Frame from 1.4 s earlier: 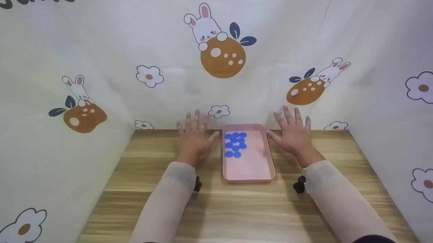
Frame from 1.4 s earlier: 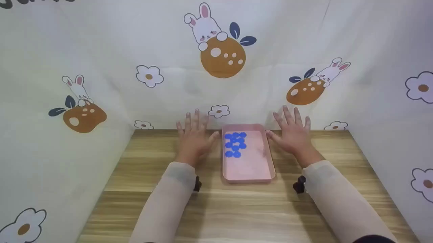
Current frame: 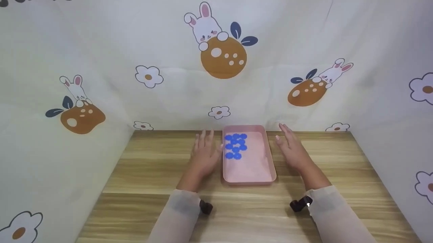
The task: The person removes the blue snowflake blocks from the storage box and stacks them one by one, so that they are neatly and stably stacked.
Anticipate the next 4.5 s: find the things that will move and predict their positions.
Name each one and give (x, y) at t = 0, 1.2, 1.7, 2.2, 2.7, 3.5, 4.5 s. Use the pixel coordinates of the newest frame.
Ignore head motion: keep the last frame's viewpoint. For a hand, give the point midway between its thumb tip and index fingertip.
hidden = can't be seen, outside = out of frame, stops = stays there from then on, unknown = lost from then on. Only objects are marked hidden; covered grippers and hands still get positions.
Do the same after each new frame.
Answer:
left hand: (215, 137) (221, 157) (222, 163) stops
right hand: (275, 132) (256, 133) (248, 135) (244, 142) (240, 140) (240, 144) (240, 150)

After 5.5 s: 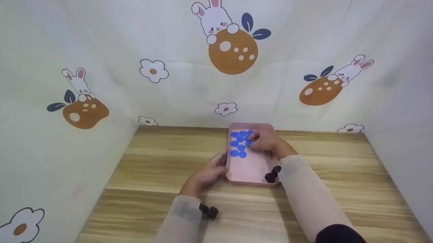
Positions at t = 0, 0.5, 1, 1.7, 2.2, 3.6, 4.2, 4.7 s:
blue snowflake block: (248, 144) (246, 138) (265, 133) (287, 138) (288, 142) (286, 148) (285, 148) hidden
right hand: (247, 147) (245, 141) (262, 136) (284, 141) (284, 144) (286, 149) (283, 145) (270, 140)

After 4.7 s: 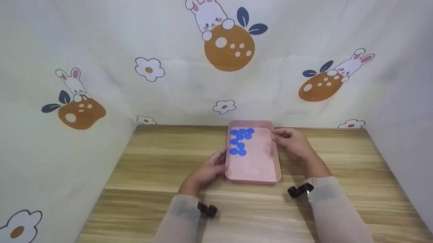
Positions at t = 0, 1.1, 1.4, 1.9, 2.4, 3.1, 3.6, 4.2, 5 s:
blue snowflake block: (248, 136) (248, 136) (248, 136) (248, 136) (248, 136) (248, 136) (248, 136) (247, 136) (251, 127)
right hand: (270, 137) (248, 128) (245, 130) (245, 136) (244, 138) (245, 140) (245, 140) (246, 136) (251, 127)

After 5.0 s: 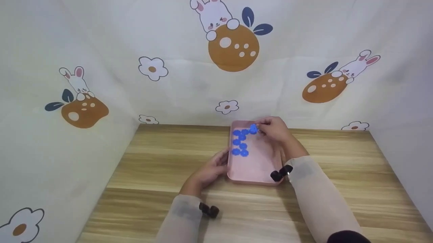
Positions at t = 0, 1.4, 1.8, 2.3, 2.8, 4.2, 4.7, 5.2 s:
blue snowflake block: (254, 128) (290, 143) (289, 145) stops
right hand: (254, 127) (290, 142) (289, 145) (289, 145) (289, 145) (290, 142) (290, 142) (282, 133)

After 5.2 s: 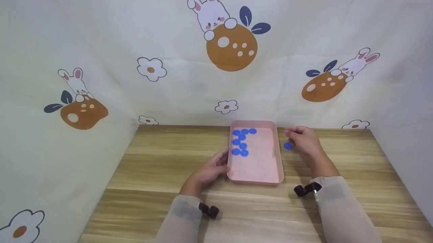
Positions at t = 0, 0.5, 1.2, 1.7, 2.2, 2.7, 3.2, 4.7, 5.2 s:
blue snowflake block: (252, 131) (252, 131) (252, 131) (252, 131) (252, 131) (253, 132) (252, 131) (278, 128) (290, 135)
right hand: (282, 132) (266, 125) (251, 126) (251, 129) (251, 133) (251, 135) (253, 132) (279, 126) (291, 135)

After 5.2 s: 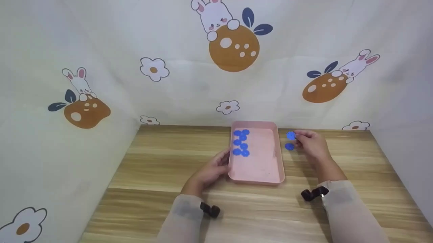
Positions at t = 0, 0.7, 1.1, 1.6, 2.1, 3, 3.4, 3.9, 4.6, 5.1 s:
blue snowflake block: (291, 136) (290, 145) (289, 146) (289, 146) (289, 146) hidden hidden hidden hidden hidden
right hand: (292, 136) (292, 145) (291, 145) (292, 145) (292, 142) (258, 128) (247, 130) (243, 144) (242, 152) (243, 155)

